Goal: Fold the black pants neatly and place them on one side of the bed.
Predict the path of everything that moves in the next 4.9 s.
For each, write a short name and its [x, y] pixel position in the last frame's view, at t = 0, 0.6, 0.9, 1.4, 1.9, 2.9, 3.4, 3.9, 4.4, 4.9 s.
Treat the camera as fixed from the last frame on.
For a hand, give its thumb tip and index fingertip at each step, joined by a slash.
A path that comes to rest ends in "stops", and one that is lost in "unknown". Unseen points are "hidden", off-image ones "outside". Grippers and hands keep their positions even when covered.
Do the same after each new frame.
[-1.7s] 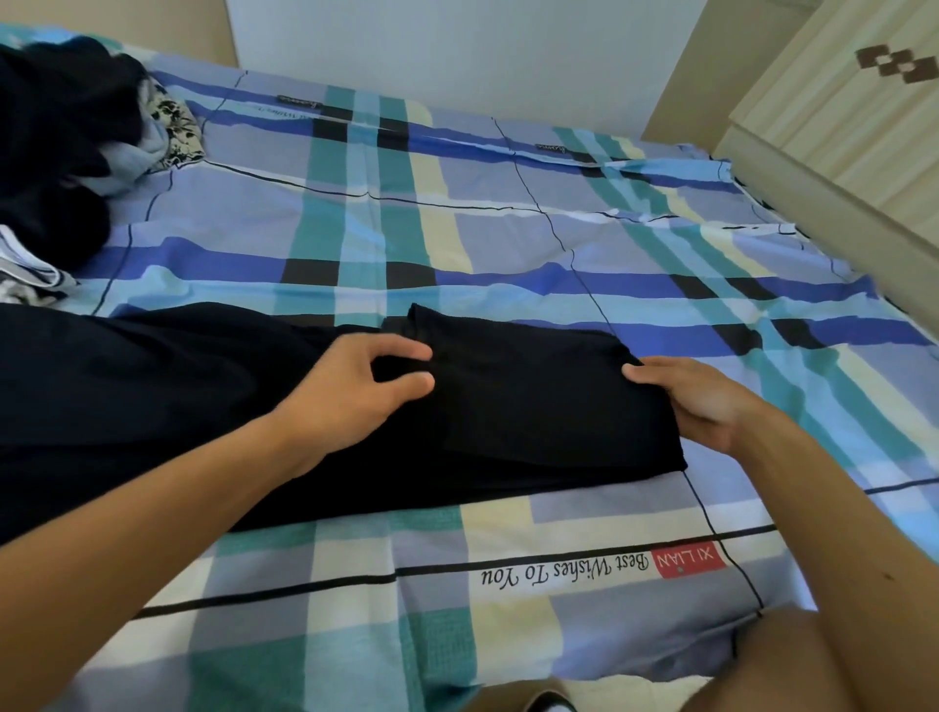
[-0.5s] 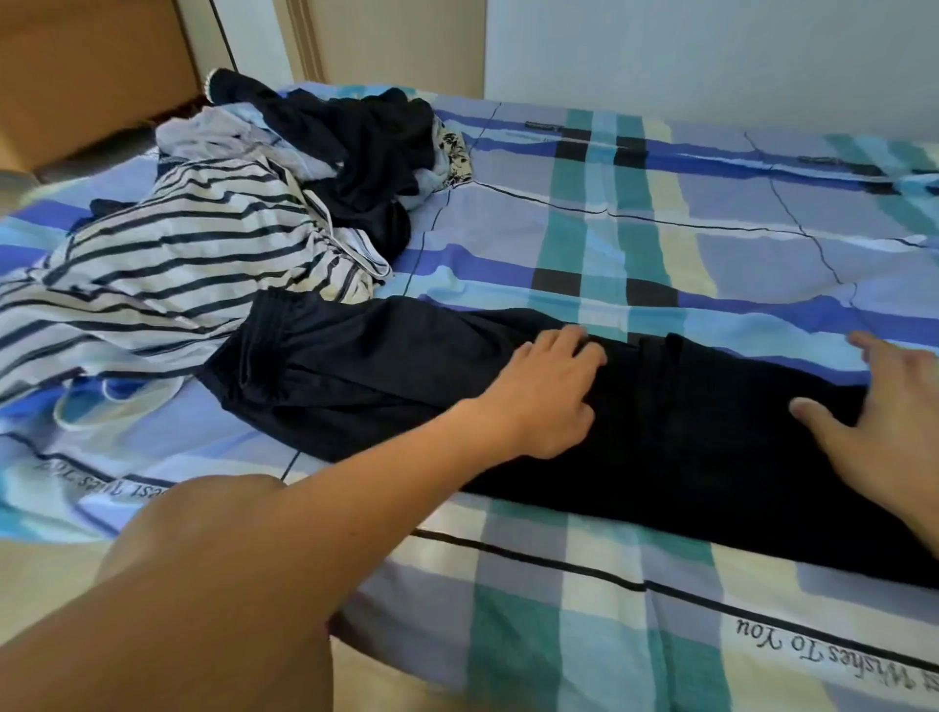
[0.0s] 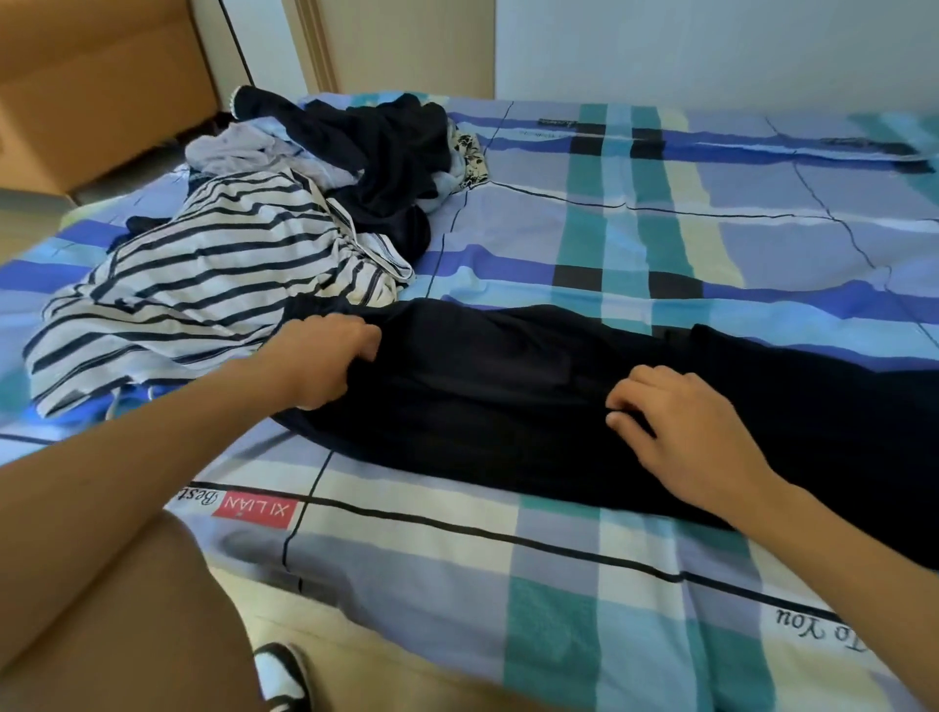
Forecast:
black pants: [602, 411] [602, 411] [605, 406] [721, 406] [754, 429] [835, 429] [782, 466] [744, 445] [632, 433] [619, 457]
left hand: [334, 367]/[370, 360] [296, 409]/[308, 412] [322, 358]/[255, 323] [440, 270]/[437, 284] [760, 353]/[776, 360] [673, 403]/[687, 312] [675, 400]/[661, 327] [747, 329]/[733, 339] [584, 347]/[559, 333] [671, 414]/[680, 373]
right hand: [609, 416]/[613, 418] [565, 504]/[574, 473] [574, 473]/[586, 488] [594, 394]/[606, 349] [821, 368]/[809, 342] outside outside [899, 368]/[926, 245] [709, 393]/[697, 363] [633, 512]/[643, 433]

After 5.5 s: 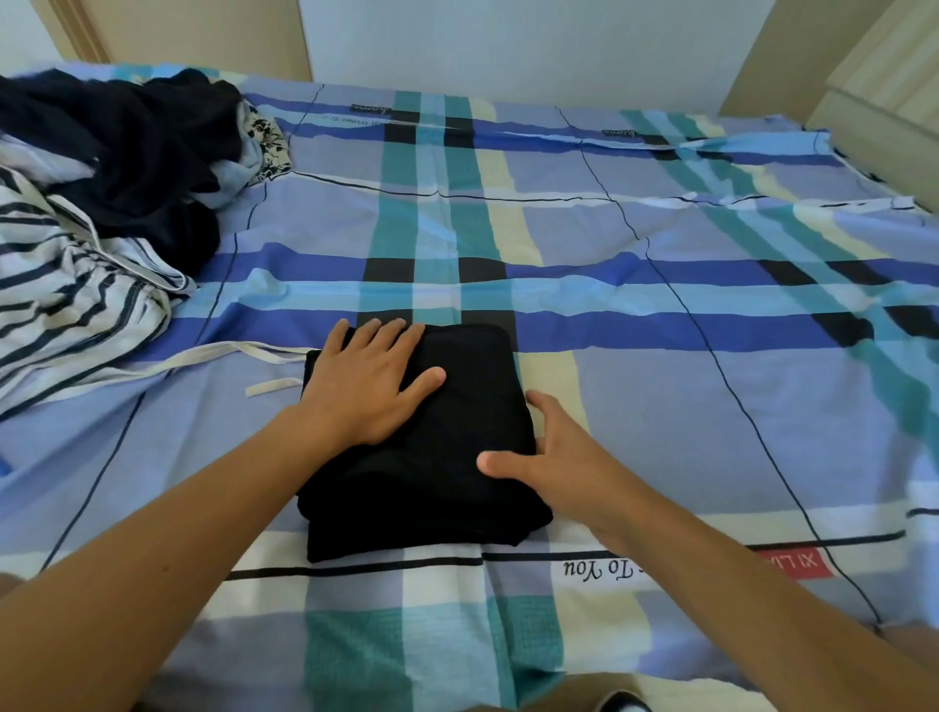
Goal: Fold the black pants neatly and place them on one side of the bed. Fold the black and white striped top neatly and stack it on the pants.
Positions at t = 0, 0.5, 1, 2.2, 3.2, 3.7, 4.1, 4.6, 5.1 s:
black pants: [425, 443] [555, 469] [636, 449] [936, 455] hidden hidden hidden hidden [793, 335]
black and white striped top: [73, 294] [73, 294] [73, 294] [73, 294] [73, 294] outside outside outside [403, 327]
left hand: [441, 366]/[419, 322] [476, 411]/[414, 399] [558, 428]/[509, 341] [848, 452]/[811, 368] [235, 384]/[213, 337] [17, 355]/[6, 322] [223, 267]/[235, 269] [354, 367]/[347, 293] [278, 326]/[292, 317]
right hand: [467, 456]/[510, 393] [602, 410]/[638, 349] [698, 420]/[728, 342] [840, 353]/[889, 327] [337, 405]/[330, 320] [317, 417]/[309, 335] [238, 349]/[247, 227] [343, 316]/[313, 309] [658, 322]/[641, 295]

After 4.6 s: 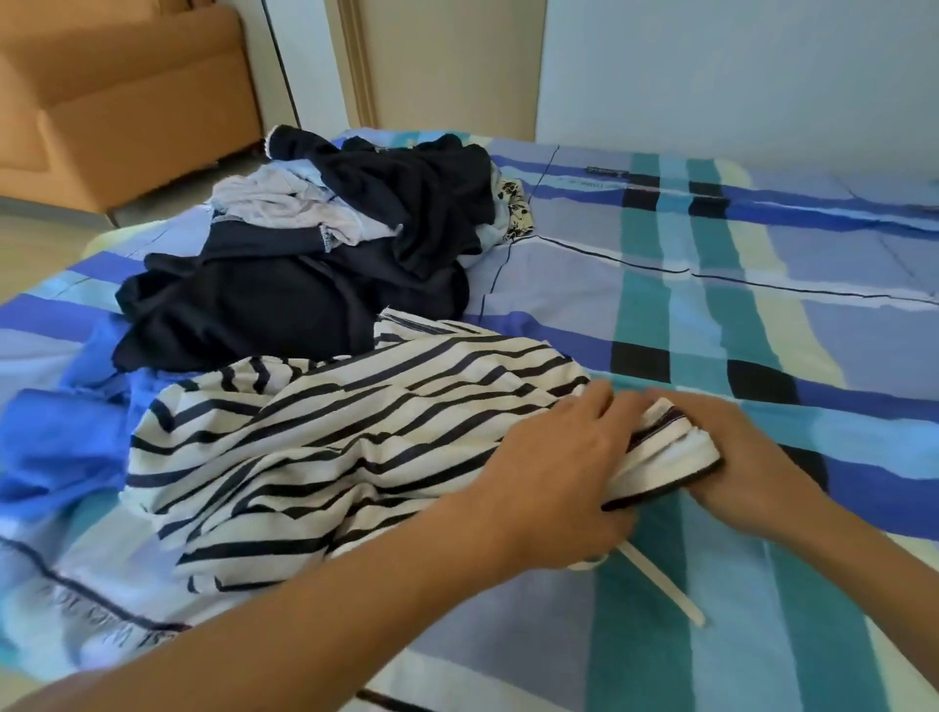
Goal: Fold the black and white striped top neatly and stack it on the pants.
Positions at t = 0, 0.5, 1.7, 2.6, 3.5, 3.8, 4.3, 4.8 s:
black and white striped top: [381, 440] [775, 498] [797, 583] [742, 617] [753, 521] [773, 558] [705, 589] [821, 657]
left hand: [641, 508]/[650, 416] [555, 430]/[567, 421] [733, 400]/[671, 449] [750, 457]/[676, 450] [561, 215]/[586, 205] [586, 254]/[641, 228] [721, 460]/[658, 363] [773, 587]/[768, 568]
right hand: [647, 446]/[617, 434] outside outside [852, 581]/[802, 496] outside outside outside outside

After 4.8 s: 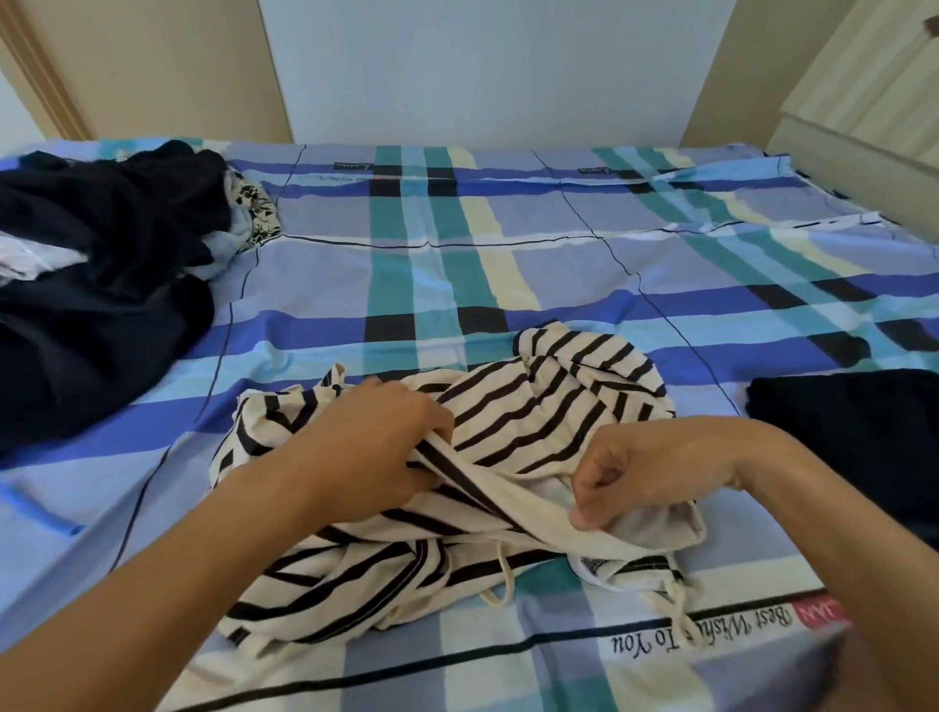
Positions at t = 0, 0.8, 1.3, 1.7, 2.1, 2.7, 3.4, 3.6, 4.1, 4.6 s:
black and white striped top: [469, 492] [436, 462] [429, 528] [486, 470] [476, 486] [494, 498] [483, 433] [472, 287] outside hidden
left hand: [455, 461]/[450, 449] [565, 551]/[615, 537] [537, 546]/[600, 456] [412, 324]/[412, 334] [388, 435]/[396, 388] [479, 450]/[445, 449] [295, 208]/[287, 240] outside unknown
right hand: [570, 530]/[616, 532] [542, 384]/[493, 388] [562, 679]/[483, 620] [653, 357]/[637, 295] [693, 338]/[661, 321] [633, 349]/[651, 376] [698, 252]/[677, 279] [743, 91]/[736, 1] unknown

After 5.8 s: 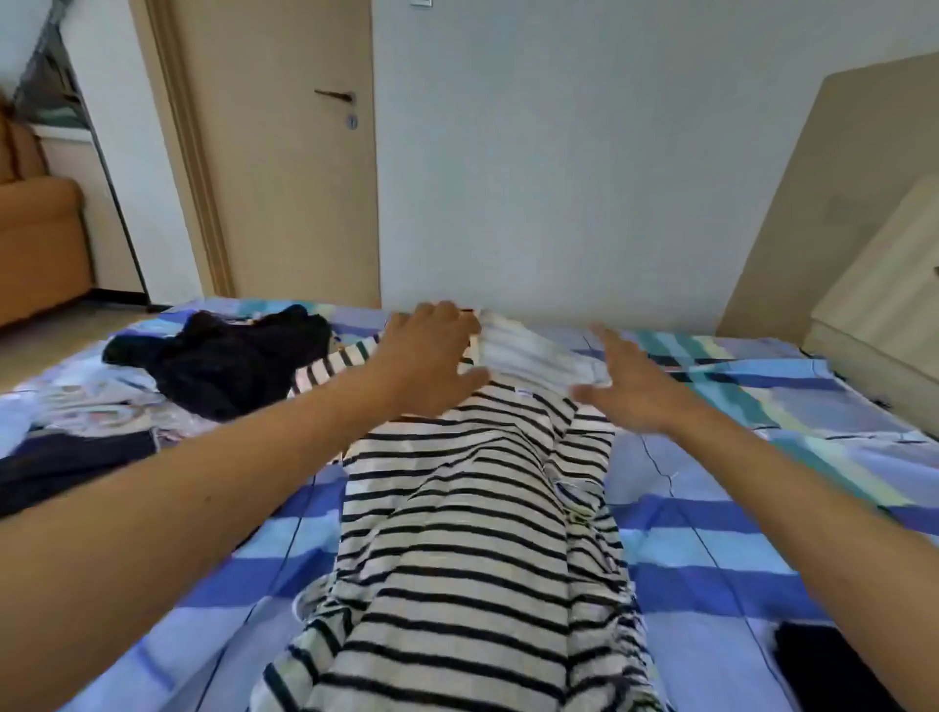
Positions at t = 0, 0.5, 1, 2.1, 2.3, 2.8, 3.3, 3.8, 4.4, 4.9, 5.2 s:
black and white striped top: [462, 536] [460, 631] [471, 593] [478, 566] [494, 576] [504, 585] [502, 585] [487, 594] [488, 594] [471, 584] [472, 583]
left hand: [487, 367]/[475, 320] outside/[351, 623] [399, 522]/[404, 517] [513, 486]/[507, 468] [534, 509]/[522, 485] [592, 561]/[561, 504] [590, 561]/[560, 503] [589, 560]/[548, 512] [567, 573]/[553, 523] [378, 467]/[369, 467] [338, 479]/[308, 474]
right hand: [567, 387]/[593, 324] outside/[577, 669] [600, 544]/[613, 540] [568, 564]/[561, 531] [644, 488]/[634, 489] [738, 538]/[749, 524] [716, 520]/[711, 516] [612, 454]/[620, 443] [602, 477]/[592, 480] [484, 480]/[498, 473] [376, 485]/[385, 465]

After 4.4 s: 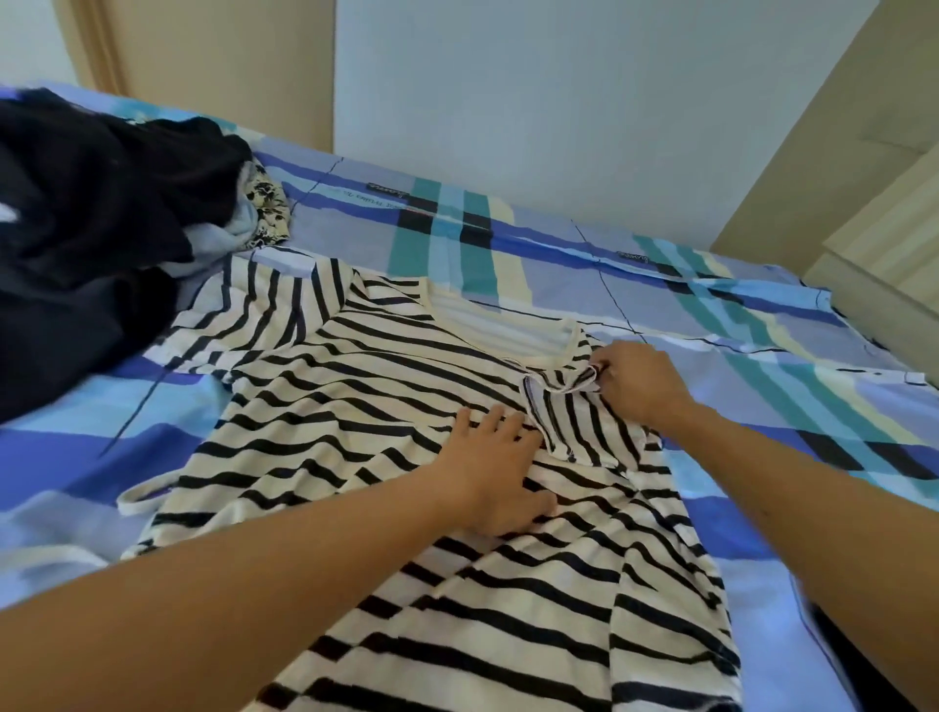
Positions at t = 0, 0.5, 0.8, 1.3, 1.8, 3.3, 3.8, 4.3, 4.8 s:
black and white striped top: [440, 506] [417, 492] [418, 491] [401, 486] [436, 488] [439, 469] [416, 463] [417, 535] [432, 557]
left hand: [557, 489]/[539, 424] [293, 319]/[281, 321] [231, 334]/[184, 322] [299, 287]/[345, 275] [361, 395]/[404, 377] [401, 291]/[397, 276] unknown
right hand: [608, 374]/[592, 378] [450, 361]/[470, 355] [289, 345]/[307, 322] [267, 202]/[302, 257] [395, 290]/[402, 284] [567, 341]/[578, 320] [588, 269]/[610, 268] [643, 638]/[670, 579] [741, 670]/[753, 670]

